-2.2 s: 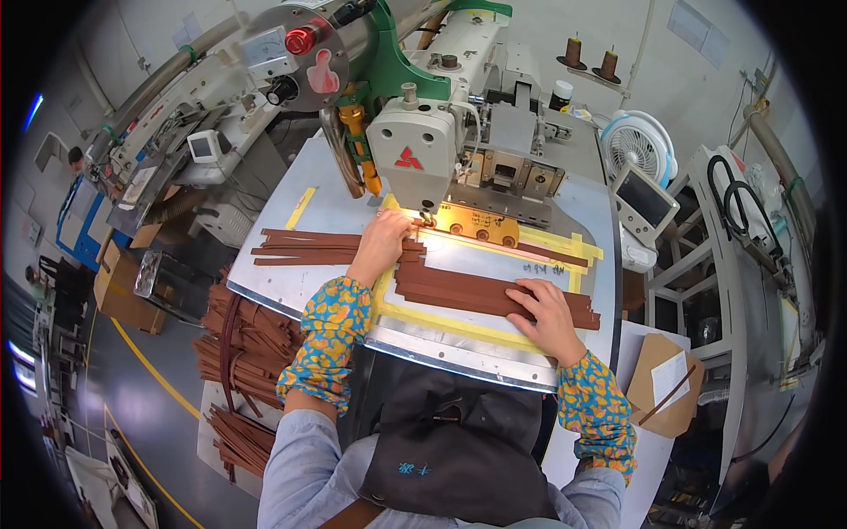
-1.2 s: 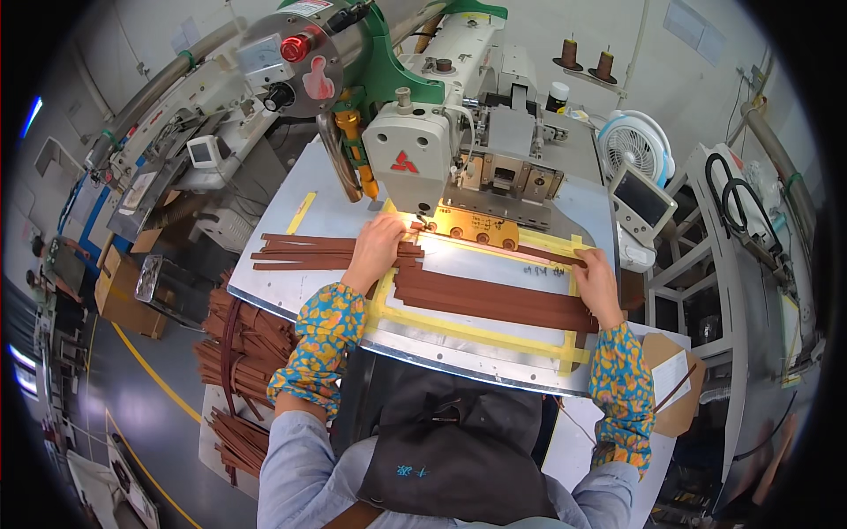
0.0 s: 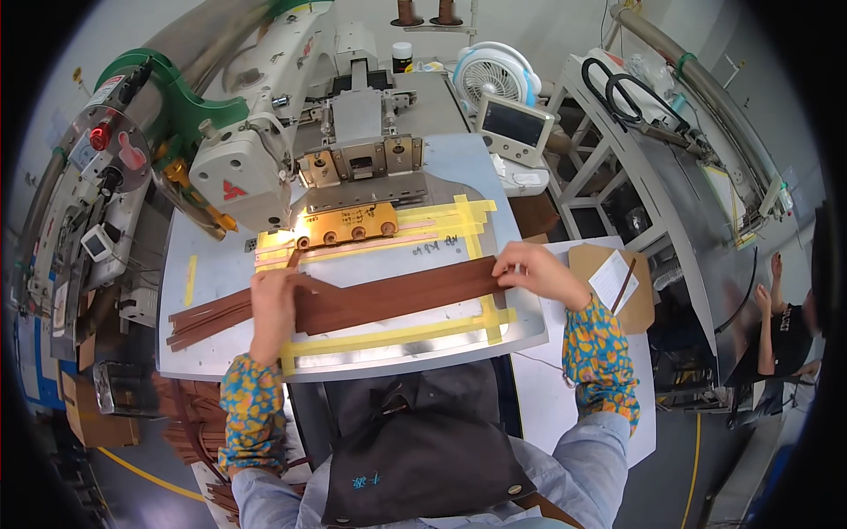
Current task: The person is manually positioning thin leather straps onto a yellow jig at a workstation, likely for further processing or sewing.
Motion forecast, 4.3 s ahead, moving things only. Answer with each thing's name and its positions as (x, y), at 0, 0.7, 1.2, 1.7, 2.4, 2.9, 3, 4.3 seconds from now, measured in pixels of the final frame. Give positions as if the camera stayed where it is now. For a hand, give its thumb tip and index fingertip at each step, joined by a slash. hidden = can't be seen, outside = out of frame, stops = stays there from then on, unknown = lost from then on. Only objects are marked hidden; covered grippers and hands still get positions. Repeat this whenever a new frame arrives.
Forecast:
thin brown leather strap: (286, 274) (227, 292) (228, 270) (228, 270) (228, 270) (200, 295) (195, 294) (220, 287)
thin brown leather strap: (401, 279) (393, 281) (351, 248) (336, 250) (322, 252) (307, 242) stops
left hand: (289, 281)/(292, 273) (261, 278)/(247, 267) (293, 279)/(287, 280) (298, 275)/(296, 251) (279, 279)/(270, 269) (234, 280)/(231, 282) (227, 280)/(225, 281) unknown
right hand: (503, 282)/(499, 272) (515, 251)/(513, 252) (514, 218)/(509, 222) (484, 207)/(480, 211) (449, 237)/(438, 231) (455, 220)/(451, 216) stops

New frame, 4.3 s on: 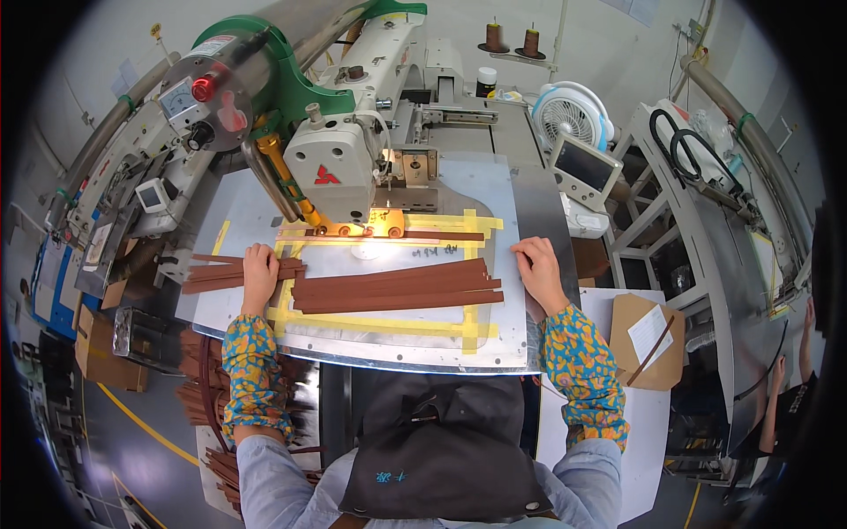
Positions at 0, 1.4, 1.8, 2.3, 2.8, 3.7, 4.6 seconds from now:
thin brown leather strap: (394, 234) (427, 241) (430, 235) (449, 234) (450, 235) (430, 239) (429, 241)
right hand: (521, 253)/(516, 249) (483, 311)/(480, 287) (509, 277)/(506, 262) (536, 273)/(535, 269) (544, 270)/(542, 266) (549, 264)/(546, 260) (538, 244)/(538, 234)

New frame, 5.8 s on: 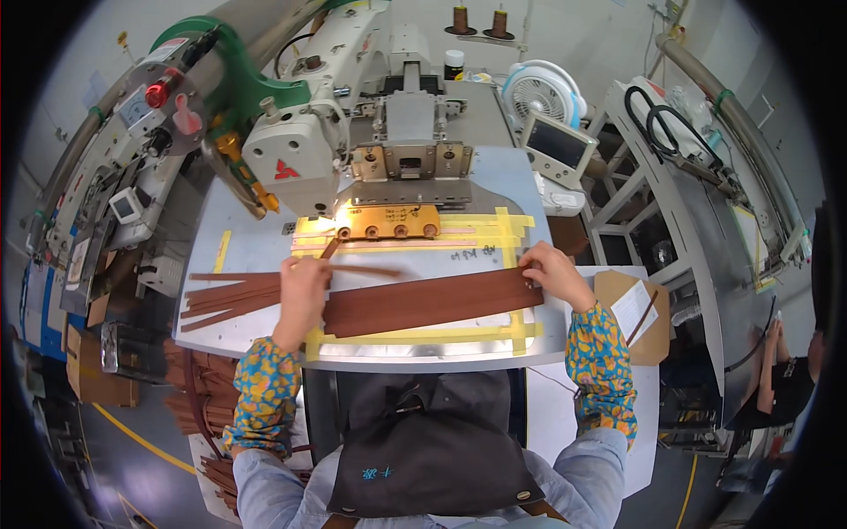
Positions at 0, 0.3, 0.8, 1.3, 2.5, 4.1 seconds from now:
thin brown leather strap: (320, 267) (231, 279) (238, 270) stops
thin brown leather strap: (430, 282) (443, 271) (431, 238) (419, 240) (378, 226) (378, 226)
left hand: (322, 271)/(325, 269) (245, 273)/(248, 284) (321, 257)/(321, 240) (329, 260)/(328, 243) (265, 267)/(261, 255) (259, 260)/(258, 250)
right hand: (523, 267)/(526, 263) (538, 257)/(542, 255) (533, 232)/(537, 233) (504, 236)/(500, 229) (501, 267)/(497, 260) (481, 250)/(476, 244)

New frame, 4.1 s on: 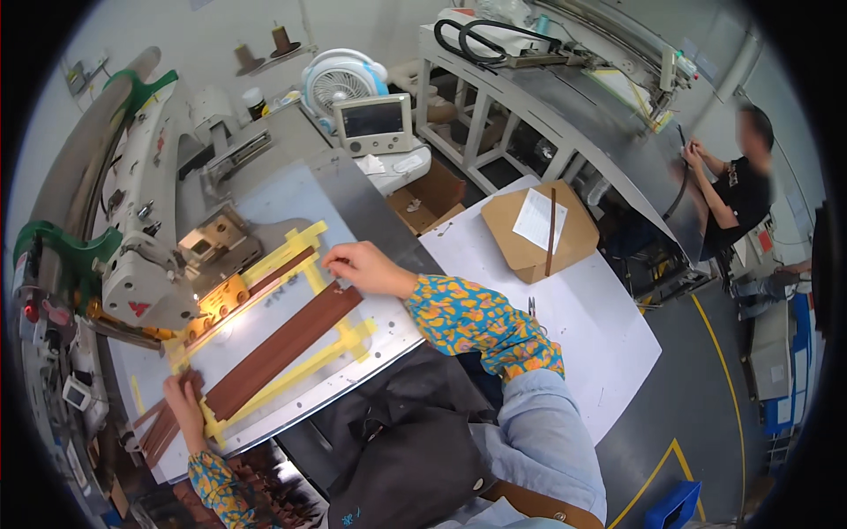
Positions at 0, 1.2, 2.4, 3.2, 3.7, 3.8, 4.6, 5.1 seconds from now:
thin brown leather strap: (249, 296) (267, 281) (263, 282) (261, 284) (257, 287) (257, 286) (252, 291) (261, 297)
left hand: (184, 385)/(179, 377) (207, 342)/(206, 341) (203, 347)/(205, 341) (206, 348)/(206, 335) (205, 348)/(208, 347) (206, 347)/(209, 347) (209, 344)/(207, 342) (228, 351)/(222, 345)
right hand: (331, 266)/(326, 263) (332, 332)/(309, 315) (389, 192)/(380, 193) (393, 192)/(384, 194) (360, 202)/(358, 200) (357, 210)/(355, 204) (349, 215)/(347, 210) (361, 234)/(365, 229)

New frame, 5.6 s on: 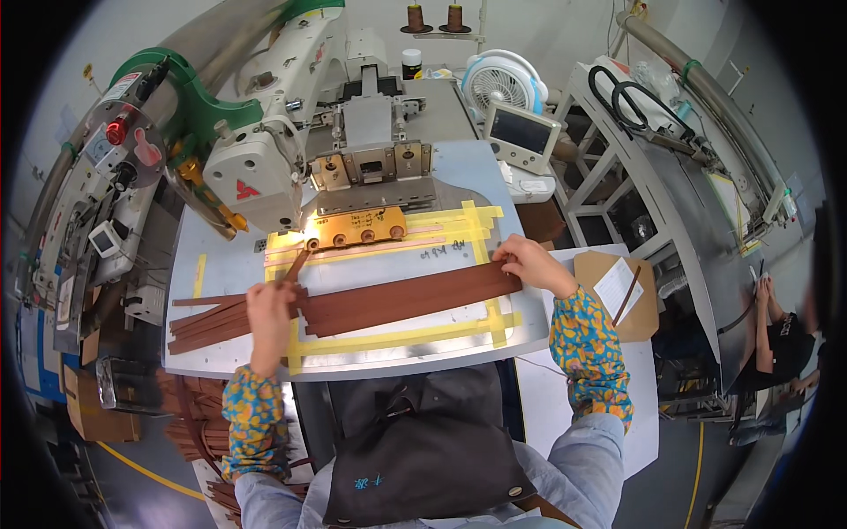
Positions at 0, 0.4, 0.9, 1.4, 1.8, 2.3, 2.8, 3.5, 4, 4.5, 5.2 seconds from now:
thin brown leather strap: (283, 287) (215, 303) (213, 295) stops
thin brown leather strap: (408, 282) (402, 280) (373, 248) (365, 248) (362, 244) (361, 239) (361, 239) (361, 239) (361, 239) (361, 239) (374, 240)
thin brown leather strap: hidden hidden (398, 288) (398, 288) (398, 288) (387, 284) (369, 275) (365, 276) (365, 276) (365, 276) (390, 278)
left hand: (281, 289)/(285, 289) (218, 293)/(223, 314) (304, 268)/(303, 256) (310, 270)/(307, 255) (304, 274)/(302, 255) (270, 284)/(266, 277) (241, 277)/(238, 277) (236, 276)/(234, 277) (234, 278)/(232, 278) (267, 274)/(265, 271) (296, 253)/(297, 255)
right hand: (503, 267)/(501, 259) (513, 259)/(515, 254) (507, 221)/(509, 223) (480, 223)/(478, 219) (465, 238)/(454, 233) (480, 264)/(487, 260) (457, 250)/(451, 245) (465, 245)/(457, 242) (463, 242)/(455, 239) (490, 250)/(483, 248) (466, 270)/(460, 267)

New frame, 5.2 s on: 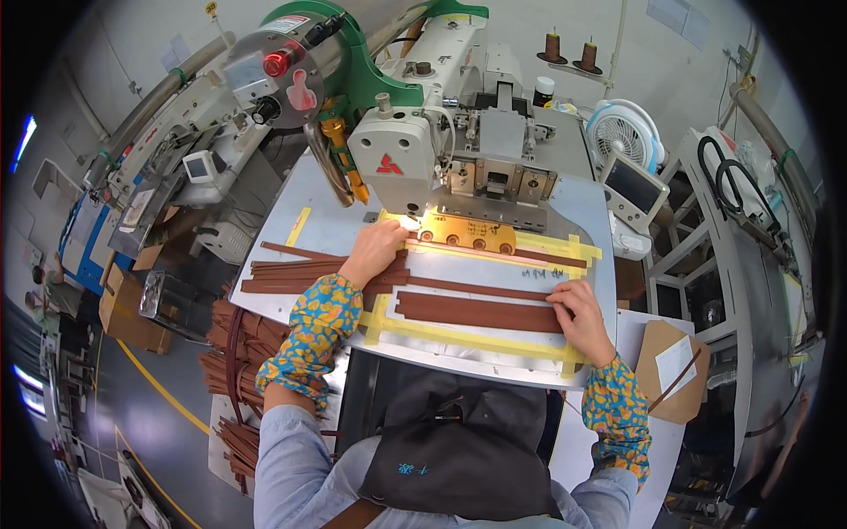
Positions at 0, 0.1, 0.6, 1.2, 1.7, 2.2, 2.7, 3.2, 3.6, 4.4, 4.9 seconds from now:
thin brown leather strap: (498, 250) (490, 240) (484, 241) (486, 241) (490, 241) (488, 240) (485, 238) (485, 240) (488, 240) (467, 267) (327, 261)
thin brown leather strap: (490, 290) (484, 280) (490, 284) (490, 284) (490, 284) (490, 284) (490, 284) (490, 284) (490, 284) (490, 284) (521, 284)
left hand: (402, 239)/(401, 240) (396, 237)/(395, 238) (395, 238)/(393, 240) (394, 238)/(394, 239) (392, 238)/(392, 240) (390, 238)/(392, 239) (392, 237)/(393, 239) (393, 238)/(393, 240) (399, 238)/(398, 239) (446, 272)/(448, 267) (319, 251)/(320, 270)
right hand: (558, 304)/(554, 299) (562, 293)/(558, 289) (588, 278)/(584, 273) (595, 277)/(592, 272) unknown

